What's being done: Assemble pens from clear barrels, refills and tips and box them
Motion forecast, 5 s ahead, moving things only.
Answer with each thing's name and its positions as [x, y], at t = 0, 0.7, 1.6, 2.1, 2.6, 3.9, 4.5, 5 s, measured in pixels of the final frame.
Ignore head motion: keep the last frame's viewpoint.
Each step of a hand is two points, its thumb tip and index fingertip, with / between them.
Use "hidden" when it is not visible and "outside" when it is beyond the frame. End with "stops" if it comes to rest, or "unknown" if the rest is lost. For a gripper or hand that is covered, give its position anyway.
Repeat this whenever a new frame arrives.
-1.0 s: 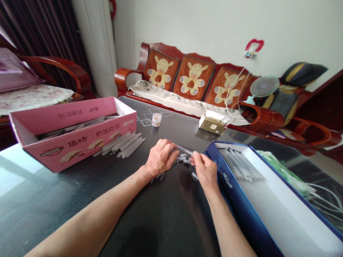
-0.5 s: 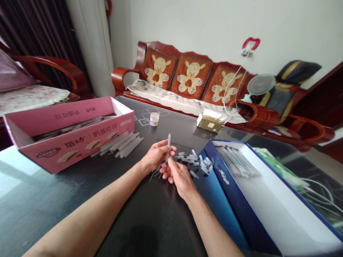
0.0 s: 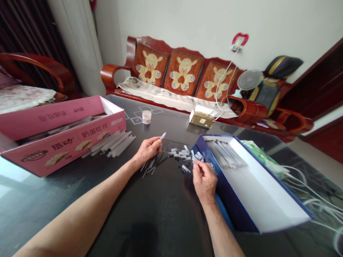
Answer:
clear pen barrel: [159, 141] [160, 148] [170, 156] [172, 159] [173, 161] [189, 156] hidden hidden
translucent pen cap: [185, 168] [186, 167] [187, 156] [183, 160] [180, 161] hidden hidden hidden
left hand: [161, 139]/[164, 140] [164, 151]/[167, 149] [172, 160]/[176, 156] [173, 162]/[177, 159] [174, 164]/[173, 167] [172, 157]/[178, 146] [147, 137]/[149, 133] [141, 142]/[144, 134]
right hand: [197, 162]/[194, 161] [184, 168]/[184, 166] [190, 159]/[188, 154] [187, 160]/[188, 157] [183, 161]/[182, 160] [198, 160]/[195, 158] [219, 155]/[218, 159] [186, 163]/[183, 161]

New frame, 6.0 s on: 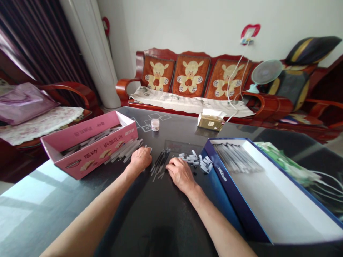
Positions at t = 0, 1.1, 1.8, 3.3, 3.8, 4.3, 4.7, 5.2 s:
clear pen barrel: [145, 149] [171, 153] [175, 160] [169, 154] [168, 157] [173, 161] stops
thin black ink refill: hidden [194, 159] [201, 156] hidden hidden hidden hidden hidden
left hand: [149, 155]/[150, 154] [167, 157]/[173, 151] [174, 164]/[179, 158] [171, 156]/[172, 150] [170, 158]/[173, 154] [176, 166]/[179, 161] [175, 165]/[181, 157] [177, 164]/[180, 158]
right hand: [169, 168]/[166, 169] [195, 158]/[208, 149] [201, 156]/[215, 150] [184, 165]/[178, 161] [185, 166]/[181, 162] [183, 163]/[182, 163] [185, 159]/[187, 160] [185, 160]/[183, 158]

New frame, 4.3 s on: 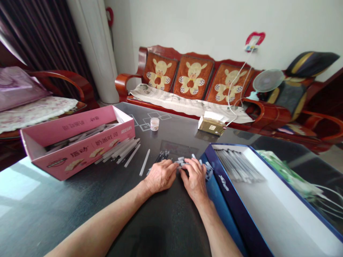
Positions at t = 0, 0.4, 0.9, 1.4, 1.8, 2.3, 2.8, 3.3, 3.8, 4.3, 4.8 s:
clear pen barrel: [172, 165] [173, 164] [173, 164] [173, 164] [171, 164] [165, 167] [165, 167] [165, 167] [169, 161] [168, 157] [163, 153]
small black pen tip: hidden [187, 164] [183, 164] [181, 165] [179, 165] hidden hidden hidden hidden hidden hidden
left hand: [175, 171]/[179, 166] [174, 170]/[181, 162] [176, 170]/[180, 162] [176, 170]/[180, 164] [175, 170]/[177, 167] [176, 171]/[177, 169] [176, 172]/[177, 171] [176, 173]/[177, 172] [176, 167]/[176, 164] [171, 157]/[171, 152] [166, 151]/[170, 151]
right hand: [183, 168]/[181, 168] [186, 165]/[188, 165] [186, 165]/[183, 162] [182, 167]/[181, 164] [181, 168]/[180, 165] [182, 168]/[180, 170] [182, 167]/[179, 172] [181, 166]/[178, 176] [186, 163]/[180, 170] [171, 172]/[166, 180] [189, 165]/[186, 161]

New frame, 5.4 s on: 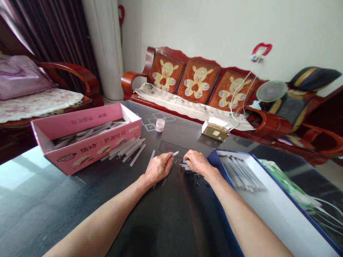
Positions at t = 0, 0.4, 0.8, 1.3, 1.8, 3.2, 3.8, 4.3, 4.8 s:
clear pen barrel: [171, 156] [174, 160] [178, 165] [178, 166] [179, 167] hidden hidden hidden hidden
clear pen barrel: [151, 159] [151, 159] [151, 159] [151, 159] [151, 159] [151, 159] [151, 159] [153, 156] [157, 151]
left hand: [172, 159]/[175, 155] [175, 164]/[180, 156] [178, 169]/[183, 162] [179, 169]/[177, 170] [179, 170]/[175, 171] [160, 150]/[163, 145] [151, 148]/[153, 146] [152, 155]/[151, 154] [163, 151]/[163, 147]
right hand: [188, 160]/[184, 160] [191, 163]/[190, 158] [194, 163]/[195, 160] [187, 165]/[188, 162] [186, 165]/[187, 165] unknown

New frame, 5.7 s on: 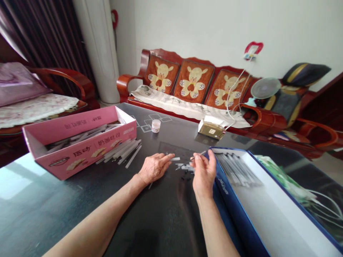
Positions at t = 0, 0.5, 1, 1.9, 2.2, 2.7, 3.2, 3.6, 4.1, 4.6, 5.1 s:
clear pen barrel: [170, 160] [172, 161] [171, 161] [169, 162] [169, 162] [168, 163] [164, 164] [163, 165] [162, 164] [166, 154] [162, 152]
thin black ink refill: [197, 156] [208, 155] [183, 159] hidden hidden hidden hidden hidden hidden hidden hidden
left hand: [169, 162]/[173, 155] [172, 164]/[176, 158] [171, 164]/[177, 156] [172, 164]/[175, 157] [172, 164]/[176, 158] [173, 165]/[174, 161] [174, 168]/[175, 165] [174, 168]/[175, 165] [173, 168]/[175, 163] [168, 154]/[169, 153] [164, 152]/[167, 147]
right hand: [197, 154]/[207, 149] [206, 155]/[215, 152] [188, 158]/[186, 156] [181, 161]/[180, 158] [179, 162]/[178, 159] [178, 165]/[176, 161] [181, 162]/[178, 168] [180, 163]/[178, 171] [178, 163]/[176, 169] [168, 164]/[164, 173] [173, 166]/[170, 168]

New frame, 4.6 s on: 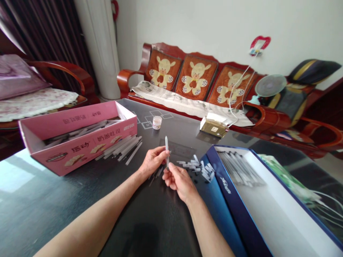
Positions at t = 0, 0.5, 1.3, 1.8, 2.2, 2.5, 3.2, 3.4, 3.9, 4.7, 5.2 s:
clear pen barrel: [167, 151] [163, 149] [165, 155] [169, 158] [170, 161] [170, 162] [171, 163] [177, 164] [242, 171] hidden hidden
left hand: [170, 151]/[170, 150] [165, 150]/[168, 144] [167, 158]/[170, 156] [171, 160]/[174, 156] [172, 163]/[175, 161] [172, 164]/[172, 166] [173, 165]/[171, 167] [173, 166]/[174, 163] [162, 152]/[165, 143] [150, 151]/[153, 145] [155, 154]/[151, 152]
right hand: [169, 162]/[165, 171] [174, 164]/[171, 166] [182, 165]/[180, 161] [186, 158]/[181, 155] [181, 161]/[177, 159] [181, 161]/[177, 158] [179, 164]/[176, 163] [179, 164]/[177, 164] [245, 173]/[243, 175] [189, 177]/[185, 175] [208, 176]/[204, 174]

